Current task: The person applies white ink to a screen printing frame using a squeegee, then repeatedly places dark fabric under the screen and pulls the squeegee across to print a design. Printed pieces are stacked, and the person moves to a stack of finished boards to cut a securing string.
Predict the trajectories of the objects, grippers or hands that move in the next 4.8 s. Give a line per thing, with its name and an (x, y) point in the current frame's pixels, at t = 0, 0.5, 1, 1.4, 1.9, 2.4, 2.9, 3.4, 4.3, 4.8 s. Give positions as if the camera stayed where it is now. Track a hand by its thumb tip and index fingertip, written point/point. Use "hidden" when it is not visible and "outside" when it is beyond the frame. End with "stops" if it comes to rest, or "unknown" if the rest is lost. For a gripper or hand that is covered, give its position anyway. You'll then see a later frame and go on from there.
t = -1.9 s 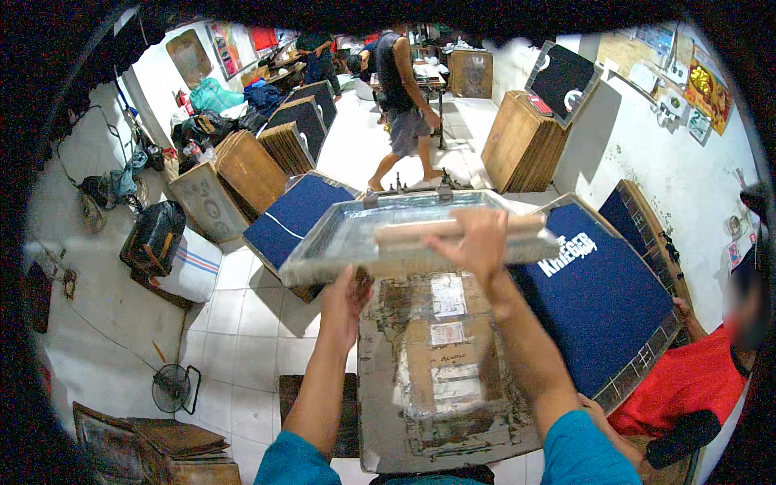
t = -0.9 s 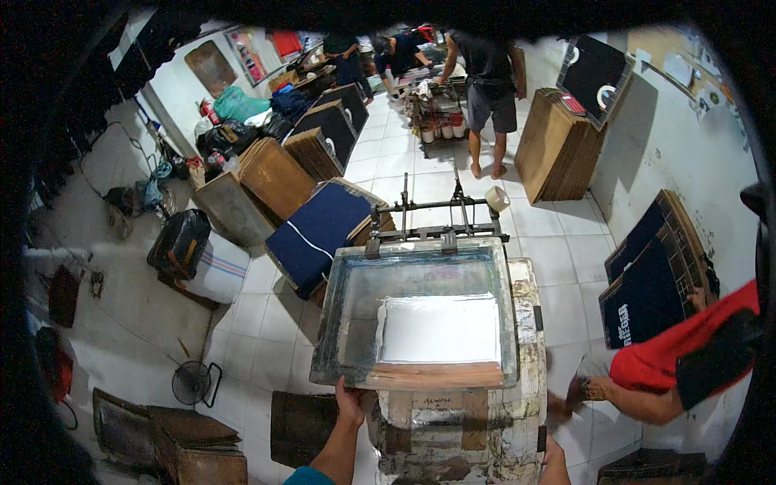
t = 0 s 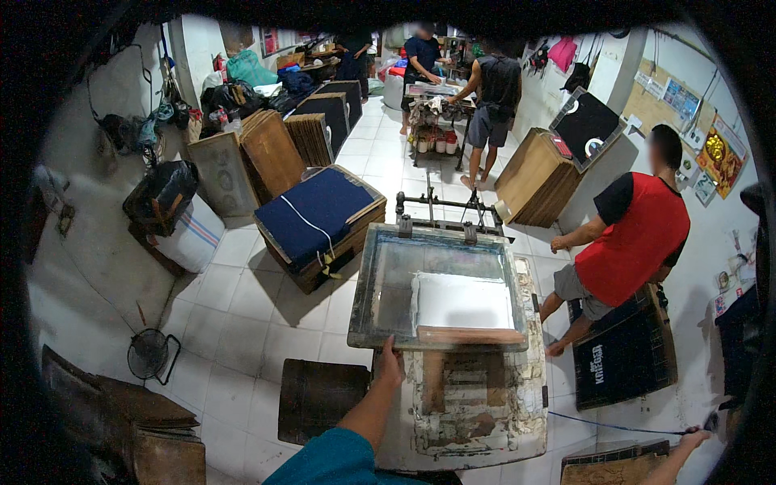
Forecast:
small black tool with blue cord: (709, 423) (473, 384) (442, 359) stops
dark wooden stool: (323, 400) (323, 400) (323, 400) (323, 400) (323, 400) (326, 402) (327, 402) (311, 401) (212, 325) (203, 313)
left hand: (390, 337)/(395, 342) (384, 340)/(391, 344) (386, 337)/(394, 341) (375, 363)/(375, 375) (265, 404)/(263, 408) (301, 405)/(293, 399) (316, 404)/(322, 400) (304, 396)/(308, 391) (212, 314)/(215, 318) (203, 302)/(202, 307)
right hand: (716, 422)/(704, 420) (471, 397)/(481, 375) (440, 373)/(448, 361) (443, 408)/(455, 386) (330, 465)/(344, 456) (345, 449)/(352, 458) (344, 442)/(379, 451) (347, 440)/(379, 451) (232, 366)/(251, 374) (217, 352)/(229, 357)

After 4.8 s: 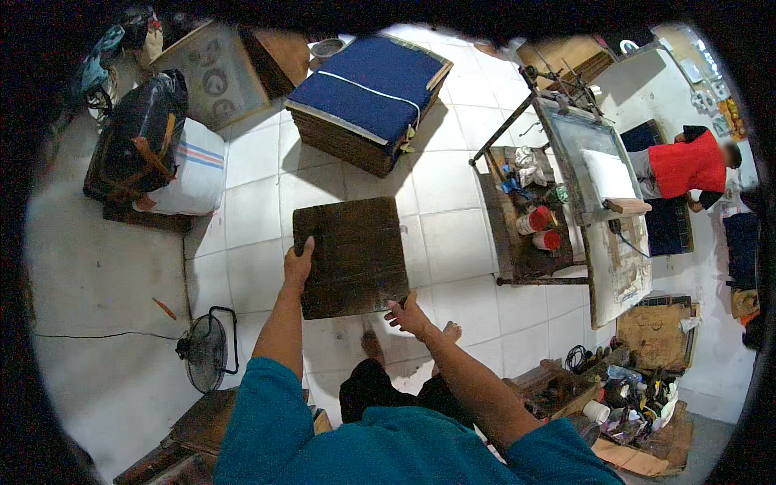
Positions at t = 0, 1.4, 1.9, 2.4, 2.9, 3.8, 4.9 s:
dark wooden stool: (350, 257) (346, 257) (331, 263) (324, 261) (319, 257) hidden (334, 284)
left hand: (313, 239)/(296, 248) (401, 258)/(361, 238) (387, 265)/(347, 247) (380, 264)/(332, 249) (375, 242)/(332, 250) (376, 120)/(361, 127) (371, 111)/(369, 115)
right hand: (387, 300)/(399, 296) (515, 292)/(515, 282) (496, 260)/(497, 258) (505, 215)/(504, 210) (470, 187)/(473, 185) (441, 119)/(446, 126) (368, 184)/(365, 193)

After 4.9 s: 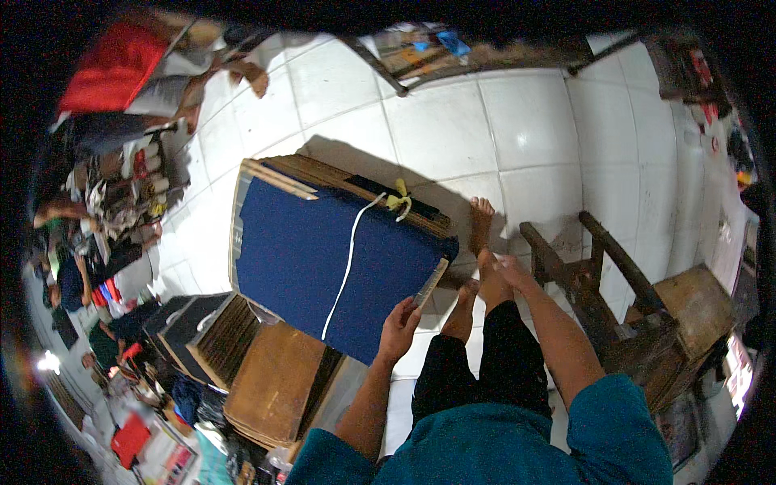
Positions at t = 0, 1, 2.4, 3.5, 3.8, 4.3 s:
stack of boards with navy fabric and white string: (337, 261) (337, 261) (337, 261) (345, 262) (345, 255) (351, 246)
left hand: (418, 311)/(412, 300) (446, 237)/(427, 237) (458, 234)/(432, 236) (389, 340)/(385, 336) (382, 348)/(389, 346) (390, 354)/(397, 332)
right hand: (491, 265)/(495, 263) (420, 246)/(422, 243) (438, 235)/(431, 229) (414, 256)/(429, 230) (417, 253)/(425, 232) (424, 247)/(428, 233)

